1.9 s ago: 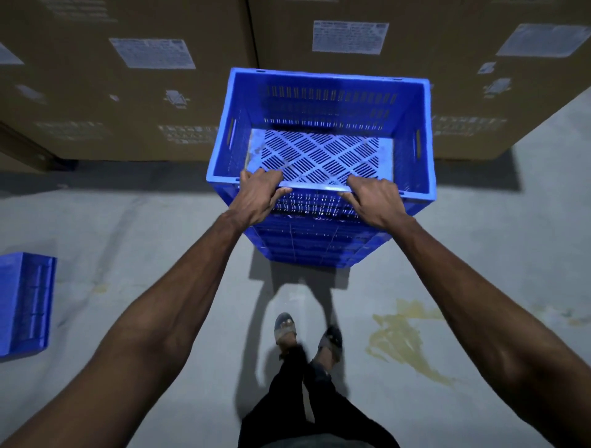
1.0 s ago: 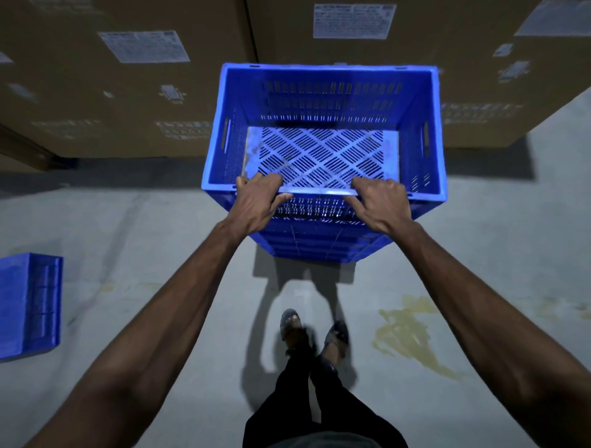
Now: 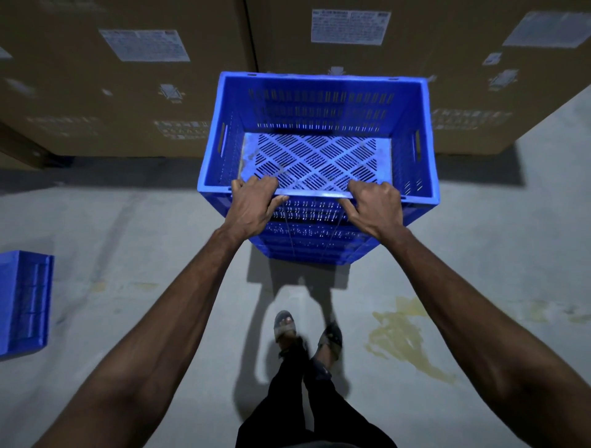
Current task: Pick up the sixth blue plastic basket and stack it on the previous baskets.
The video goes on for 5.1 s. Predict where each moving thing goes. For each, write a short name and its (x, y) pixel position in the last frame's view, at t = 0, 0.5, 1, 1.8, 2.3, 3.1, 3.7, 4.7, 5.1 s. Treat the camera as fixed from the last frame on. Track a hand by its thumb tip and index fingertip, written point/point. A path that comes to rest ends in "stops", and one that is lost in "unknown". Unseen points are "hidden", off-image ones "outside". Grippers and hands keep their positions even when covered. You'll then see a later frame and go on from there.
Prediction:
left hand: (284, 189)/(269, 195) (285, 192)/(275, 188) (296, 251)/(288, 251) (112, 411)/(112, 415) outside outside outside outside outside
right hand: (342, 196)/(358, 199) (335, 198)/(355, 195) (326, 241)/(342, 215) (129, 387)/(141, 385) outside outside outside outside outside

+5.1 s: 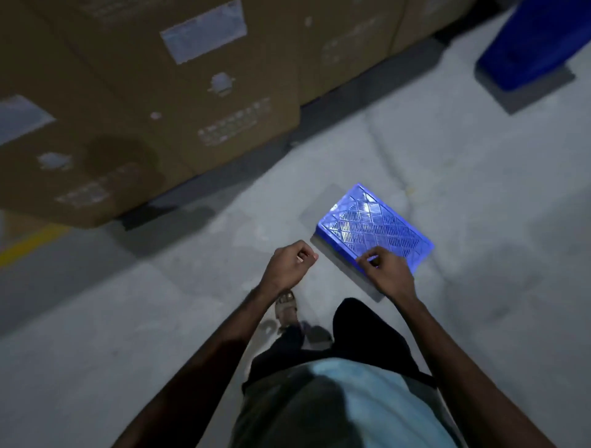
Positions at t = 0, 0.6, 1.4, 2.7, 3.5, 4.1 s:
blue perforated plastic basket: (374, 234) (374, 234) (376, 233) (364, 258) stops
left hand: (313, 257)/(310, 260) (327, 251)/(324, 254) (330, 215)/(326, 219) (339, 212)/(333, 218) (312, 233)/(317, 234) (340, 216)/(339, 224)
right hand: (359, 258)/(363, 262) (393, 279)/(392, 283) (401, 273)/(401, 275) (424, 270)/(411, 280) (407, 308)/(401, 298) (422, 271)/(413, 272)

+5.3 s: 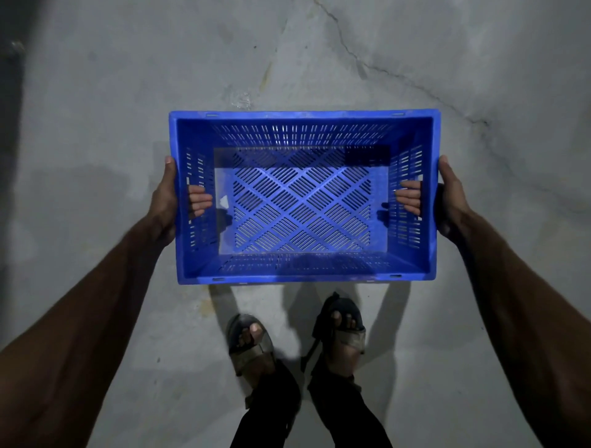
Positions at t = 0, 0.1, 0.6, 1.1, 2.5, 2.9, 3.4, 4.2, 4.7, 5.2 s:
blue perforated plastic basket: (304, 197) (305, 197) (308, 217) hidden hidden hidden hidden hidden hidden hidden
left hand: (170, 159)/(206, 193) (169, 159)/(209, 194) (147, 172)/(188, 218) unknown
right hand: (439, 158)/(400, 190) (439, 157)/(399, 189) (461, 160)/(416, 206) unknown

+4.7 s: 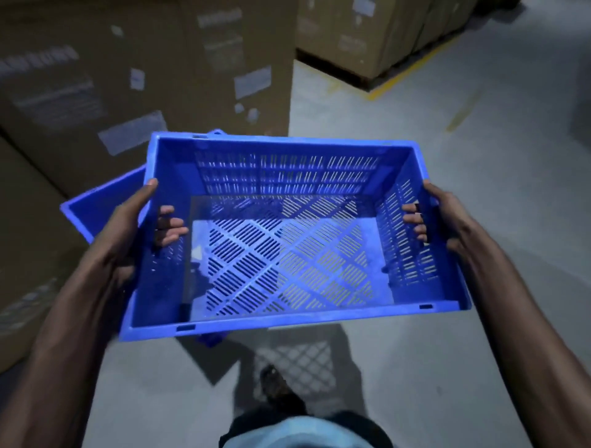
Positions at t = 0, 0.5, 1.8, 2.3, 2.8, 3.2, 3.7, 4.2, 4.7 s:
blue perforated plastic basket: (294, 236) (216, 180) (143, 141) (146, 125) (153, 132) (152, 138) (164, 142) (176, 138) (178, 141)
left hand: (155, 180)/(174, 210) (52, 165)/(80, 197) outside (172, 145)/(149, 155) (164, 166)/(139, 178) (164, 161)/(140, 181) (176, 169)/(150, 188) (190, 166)/(165, 188) (186, 177)/(160, 197)
right hand: (424, 182)/(408, 211) (295, 102)/(295, 122) (199, 65)/(217, 83) (174, 118)/(180, 115) (190, 159)/(198, 146) (192, 148)/(212, 142) (208, 156)/(220, 150) (217, 152)/(234, 145) (217, 163)/(236, 155)

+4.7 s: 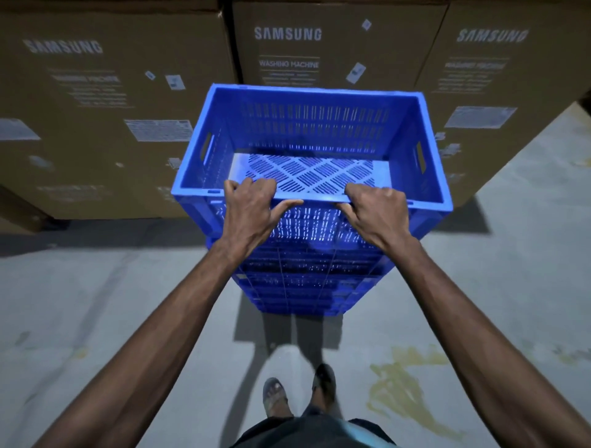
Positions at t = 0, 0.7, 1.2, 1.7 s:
left hand: (296, 198)/(264, 202) (299, 205)/(267, 209) (302, 199)/(269, 206) (303, 191)/(279, 202)

